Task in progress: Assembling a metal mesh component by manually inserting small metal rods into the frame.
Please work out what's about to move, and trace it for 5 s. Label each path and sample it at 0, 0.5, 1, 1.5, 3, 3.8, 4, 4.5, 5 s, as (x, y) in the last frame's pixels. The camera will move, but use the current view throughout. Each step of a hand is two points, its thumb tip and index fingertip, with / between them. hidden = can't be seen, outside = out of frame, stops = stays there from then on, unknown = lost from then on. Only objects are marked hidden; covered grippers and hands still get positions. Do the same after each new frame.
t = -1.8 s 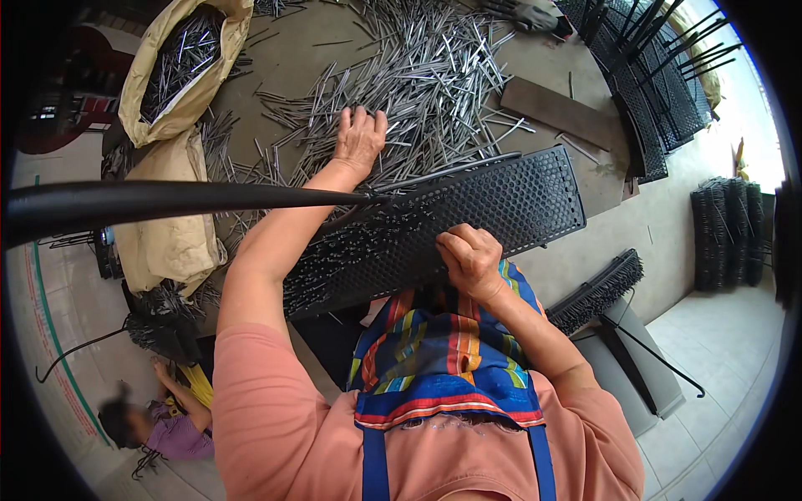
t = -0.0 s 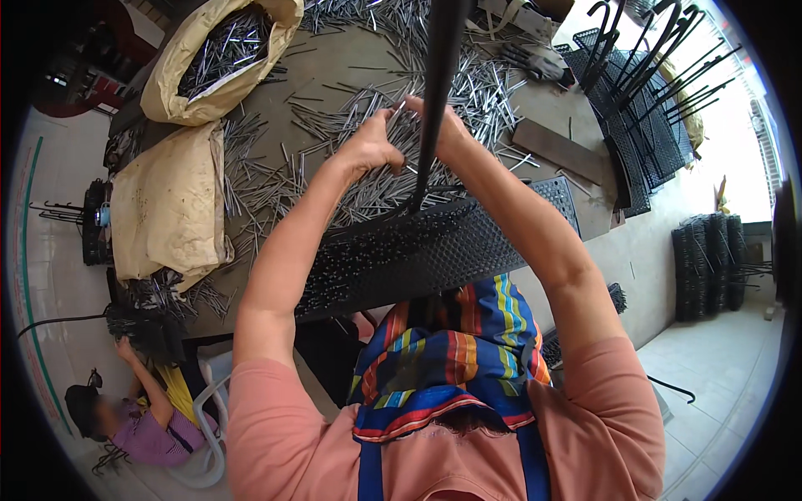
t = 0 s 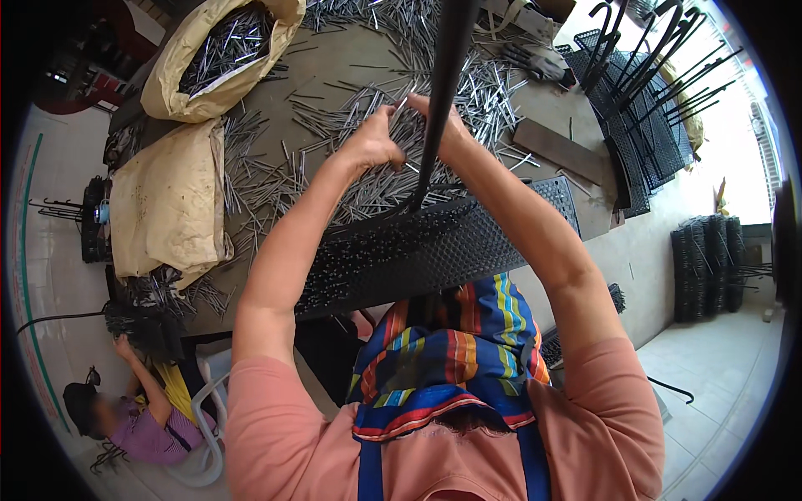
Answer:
bundle of thin metal rods: (402, 128) (311, 156) (239, 252) (322, 326) (387, 323) (374, 323) stops
few thin metal rods: hidden hidden hidden hidden (409, 317) (380, 265) (387, 264) (373, 265) (353, 268)
left hand: (399, 160)/(392, 124) (318, 173)/(314, 168) (251, 241)/(244, 240) (335, 339)/(331, 308) (403, 341)/(402, 325) (392, 336)/(390, 324) stops
right hand: (407, 97)/(401, 106) (422, 117)/(435, 92) (505, 175)/(502, 162) (341, 306)/(323, 276) (404, 310)/(409, 314) (377, 266)/(370, 263) (383, 265)/(376, 262) (370, 268)/(364, 263) (353, 266)/(346, 260)

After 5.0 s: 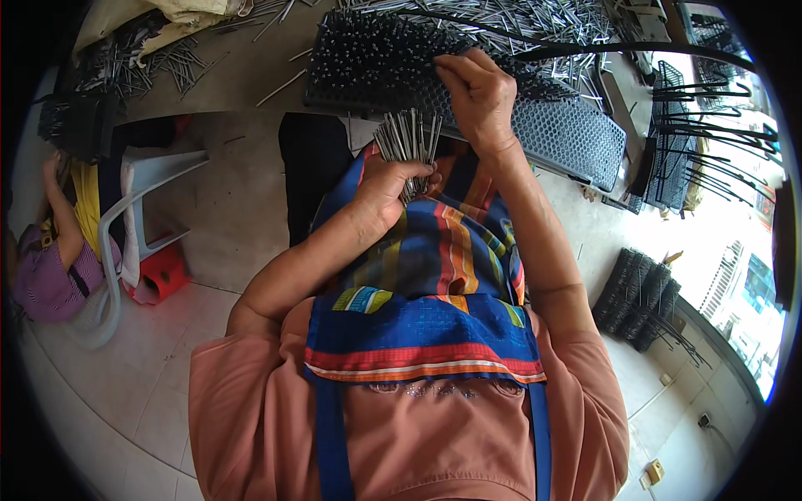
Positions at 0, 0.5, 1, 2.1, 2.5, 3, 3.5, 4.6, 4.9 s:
bundle of thin metal rods: (409, 147) (408, 145) (409, 146) (420, 144) (424, 147) (424, 144) (423, 143) (434, 137) (433, 136)
few thin metal rods: hidden hidden hidden (497, 90) (499, 79) (492, 81) (466, 73) hidden hidden
left hand: (430, 168)/(427, 153) (429, 169)/(427, 156) (429, 168)/(429, 157) (438, 170)/(435, 153) (440, 172)/(442, 157) (442, 173)/(442, 156) (442, 172)/(444, 151) (453, 158)/(450, 155) (451, 158)/(448, 154)
right hand: (448, 66)/(445, 55) (452, 67)/(446, 50) (455, 78)/(449, 65) (509, 88)/(506, 87) (496, 80)/(499, 73) (486, 84)/(487, 77) (465, 77)/(466, 68) (503, 85)/(506, 78) (492, 86)/(495, 77)

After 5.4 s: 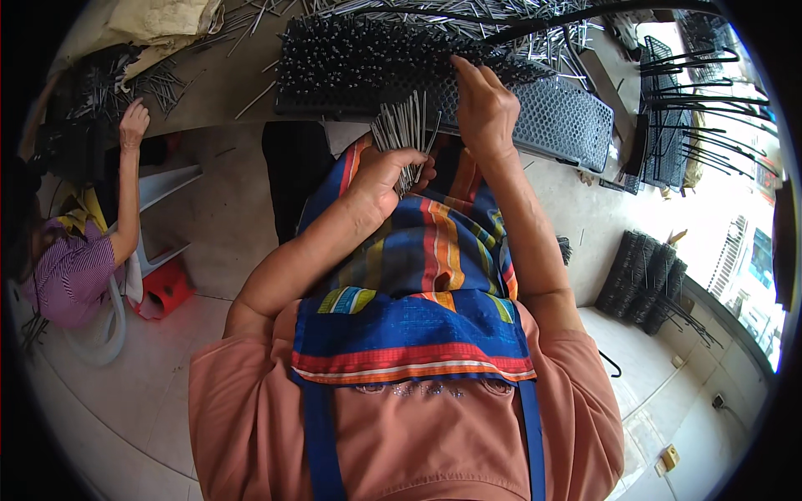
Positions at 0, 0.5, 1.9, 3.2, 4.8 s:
bundle of thin metal rods: (403, 134) (406, 140) (405, 139) (416, 142) (370, 142)
few thin metal rods: hidden (443, 142) (475, 74) hidden hidden
few thin metal rods: hidden hidden hidden (461, 137) (443, 72)
left hand: (424, 156)/(425, 150) (428, 165)/(430, 155) (424, 162)/(425, 150) (436, 169)/(437, 155) (395, 159)/(391, 149)
right hand: (455, 78)/(455, 70) (455, 118)/(457, 123) (470, 73)/(473, 67) (463, 123)/(465, 127) (436, 73)/(438, 66)

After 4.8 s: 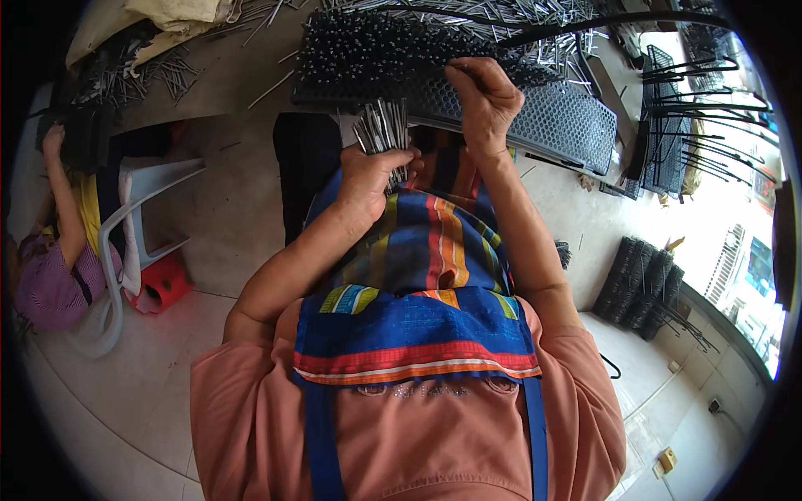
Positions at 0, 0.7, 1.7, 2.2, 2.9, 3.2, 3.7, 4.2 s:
bundle of thin metal rods: (385, 137) (385, 133) (392, 132) (394, 138) (399, 141) stops
few thin metal rods: hidden hidden hidden (488, 76) (478, 89) (479, 88) (465, 82) (455, 67)
left hand: (409, 154)/(405, 143) (409, 146)/(406, 144) (416, 147)/(413, 135) (419, 154)/(415, 143) (420, 158)/(421, 147) (420, 155)/(418, 142) (420, 155)/(419, 145) (422, 153)/(425, 145)
right hand: (453, 71)/(456, 65) (440, 74)/(443, 65) (424, 89)/(434, 86) (477, 73)/(478, 68) (464, 85)/(463, 77) (473, 89)/(474, 83) (456, 81)/(458, 74) (457, 73)/(460, 65)

